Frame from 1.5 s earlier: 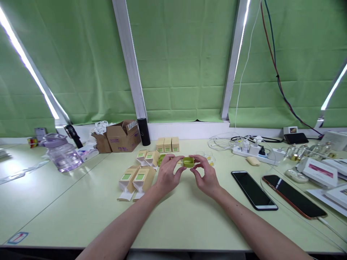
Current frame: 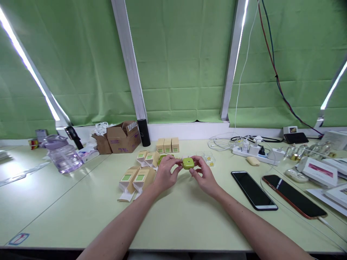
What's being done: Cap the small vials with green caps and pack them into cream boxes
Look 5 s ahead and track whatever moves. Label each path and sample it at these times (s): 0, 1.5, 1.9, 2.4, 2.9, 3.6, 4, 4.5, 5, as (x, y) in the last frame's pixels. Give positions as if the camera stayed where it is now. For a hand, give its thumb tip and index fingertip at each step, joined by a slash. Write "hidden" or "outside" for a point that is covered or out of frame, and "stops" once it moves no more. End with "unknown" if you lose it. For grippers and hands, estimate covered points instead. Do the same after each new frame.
green square cap: (188, 163) (176, 158) (176, 158) (174, 158) (175, 159) (177, 160) (178, 161) (182, 165) (184, 166)
left hand: (180, 166)/(183, 164) (180, 164)/(175, 154) (180, 165)/(174, 155) (178, 163)/(172, 154) (178, 165)/(173, 155) (180, 167)/(175, 157) (179, 167)/(177, 157) (181, 171)/(183, 159) (186, 173)/(186, 160)
right hand: (190, 168)/(190, 160) (197, 166)/(193, 160) (195, 163)/(193, 161) (194, 157)/(192, 158) (192, 165)/(190, 161) (190, 166)/(191, 161) stops

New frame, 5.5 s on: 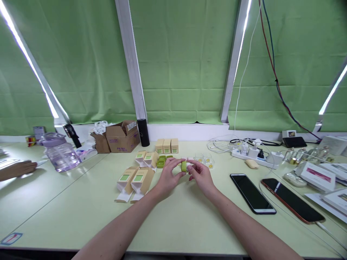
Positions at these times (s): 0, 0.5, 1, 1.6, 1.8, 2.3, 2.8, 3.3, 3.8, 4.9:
green square cap: (184, 167) (185, 165) (182, 163) (183, 166) (183, 166) (183, 165) (170, 155) (169, 156) (168, 156) (180, 161)
small white cube insert: (188, 166) (189, 165) (185, 165) (187, 168) (187, 168) (187, 166) (190, 173) (184, 175) stops
small gold metal pin: hidden hidden hidden hidden hidden hidden hidden hidden (176, 163) (190, 161)
left hand: (185, 173)/(187, 161) (188, 171)/(185, 159) (184, 166)/(184, 157) (187, 168)/(187, 161) (187, 167)/(186, 162) (187, 167)/(185, 161) (172, 159)/(166, 152) (174, 161)/(168, 151) (174, 161)/(168, 151) (183, 168)/(178, 156)
right hand: (187, 165)/(186, 161) (189, 164)/(189, 165) (186, 168)/(189, 161) (187, 172)/(183, 164) (188, 172)/(183, 165) (187, 170)/(185, 163) (195, 176)/(189, 171) (185, 172)/(180, 170) (179, 169)/(177, 169) (194, 161)/(193, 163)

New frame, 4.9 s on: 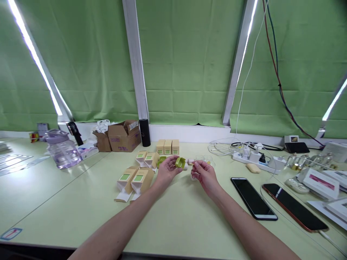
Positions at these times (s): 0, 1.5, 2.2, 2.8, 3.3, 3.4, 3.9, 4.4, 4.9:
green square cap: (181, 162) (185, 169) (186, 169) (185, 168) (188, 167) stops
left hand: (184, 169)/(179, 158) (190, 178)/(185, 164) (190, 179)/(186, 164) (189, 175)/(186, 161) (185, 167)/(183, 168) (185, 167)/(184, 168) (186, 167)/(184, 170) (185, 166)/(183, 169) (183, 165)/(181, 168)
right hand: (195, 163)/(193, 164) (191, 169)/(188, 170) (191, 170)/(186, 171) (191, 175)/(187, 161) (192, 173)/(190, 162) stops

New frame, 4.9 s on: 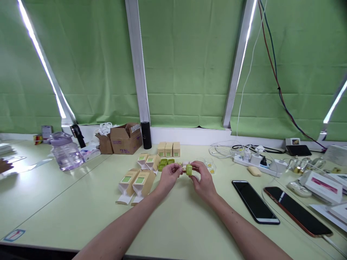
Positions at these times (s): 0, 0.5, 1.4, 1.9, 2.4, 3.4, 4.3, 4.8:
green square cap: (189, 170) (190, 168) (186, 169) (186, 169) (186, 168) (184, 167) (179, 161) (180, 163)
small white cube insert: hidden hidden hidden hidden hidden (194, 179) (192, 171) (192, 167)
left hand: (184, 168)/(182, 170) (179, 169)/(179, 165) (185, 173)/(187, 164) (185, 173)/(186, 163) (185, 173)/(186, 163) (184, 172)/(184, 162) (181, 166)/(177, 156) (182, 168)/(178, 158)
right hand: (193, 175)/(190, 165) (193, 175)/(189, 163) (191, 175)/(183, 169) (192, 174)/(185, 170) (191, 174)/(184, 171) (195, 168)/(193, 166) (192, 173)/(192, 170) (194, 167)/(192, 167)

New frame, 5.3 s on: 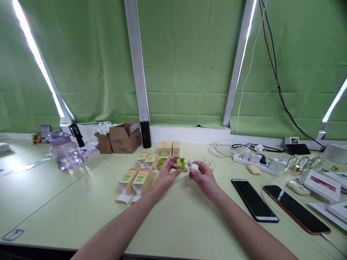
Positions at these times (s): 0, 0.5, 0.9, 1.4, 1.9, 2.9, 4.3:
green square cap: (181, 163) (181, 165) (183, 167) (186, 170) (187, 171) (187, 168) (183, 171)
small white cube insert: (194, 168) (193, 166) (190, 167) (190, 169) (191, 169) (190, 168) (187, 172)
left hand: (183, 169)/(179, 159) (182, 170)/(180, 160) (183, 173)/(183, 162) (186, 177)/(187, 164) (187, 178)/(187, 166) (186, 176)/(188, 159) (187, 169)/(185, 164)
right hand: (191, 171)/(193, 164) (192, 169)/(192, 163) (192, 165)/(190, 165) (190, 167)/(188, 171) (190, 167)/(187, 165) (190, 168)/(191, 169) (188, 176)/(182, 168)

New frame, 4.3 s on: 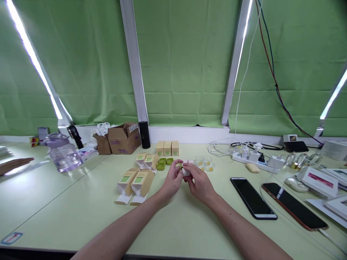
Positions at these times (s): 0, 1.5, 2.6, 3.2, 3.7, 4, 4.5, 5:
green square cap: (182, 170) (184, 166) (185, 169) (176, 160) (172, 159) stops
small white cube insert: (185, 171) (188, 166) hidden hidden (176, 160) stops
clear cover with yellow sticker: hidden hidden hidden (200, 167) (201, 167) (192, 161) (196, 165) (193, 164)
left hand: (186, 168)/(184, 163) (183, 167)/(180, 159) (184, 173)/(186, 162) (181, 163)/(179, 162) (173, 158)/(175, 162) stops
right hand: (187, 175)/(181, 168) (188, 172)/(189, 163) (193, 164)/(188, 169) (205, 160)/(204, 158) (205, 170)/(201, 169) (196, 163)/(198, 163) (201, 161)/(196, 158) (193, 164)/(195, 161)

